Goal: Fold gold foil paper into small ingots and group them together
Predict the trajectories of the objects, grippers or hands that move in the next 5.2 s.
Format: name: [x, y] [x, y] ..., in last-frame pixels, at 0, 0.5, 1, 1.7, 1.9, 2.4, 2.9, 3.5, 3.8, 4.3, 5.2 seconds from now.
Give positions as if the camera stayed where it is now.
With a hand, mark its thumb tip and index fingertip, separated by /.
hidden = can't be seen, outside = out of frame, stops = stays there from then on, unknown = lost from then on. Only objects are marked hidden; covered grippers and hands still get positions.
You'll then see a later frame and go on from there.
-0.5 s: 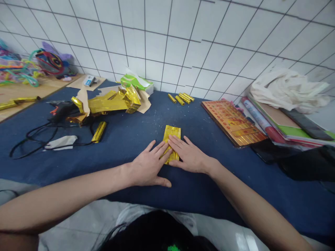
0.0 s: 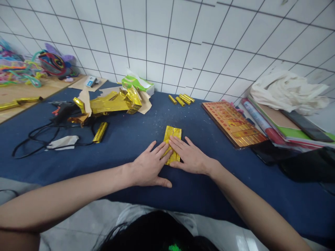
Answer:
left hand: [172, 188]/[173, 151] [173, 189]/[174, 152] [169, 198]/[173, 159] [175, 209]/[175, 164] [176, 209]/[175, 165] [176, 209]/[176, 164] [161, 148]/[162, 124] [169, 163]/[174, 158] [171, 164]/[175, 150] [173, 171]/[177, 149] [173, 175]/[177, 150]
right hand: [170, 165]/[168, 142] [163, 153]/[162, 137] [166, 148]/[165, 131] [165, 150]/[165, 131] [165, 151]/[164, 131] [164, 152]/[158, 144] [166, 149]/[167, 134] [169, 152]/[165, 134] [169, 155]/[166, 131] [171, 156]/[168, 127] [176, 153]/[171, 138]

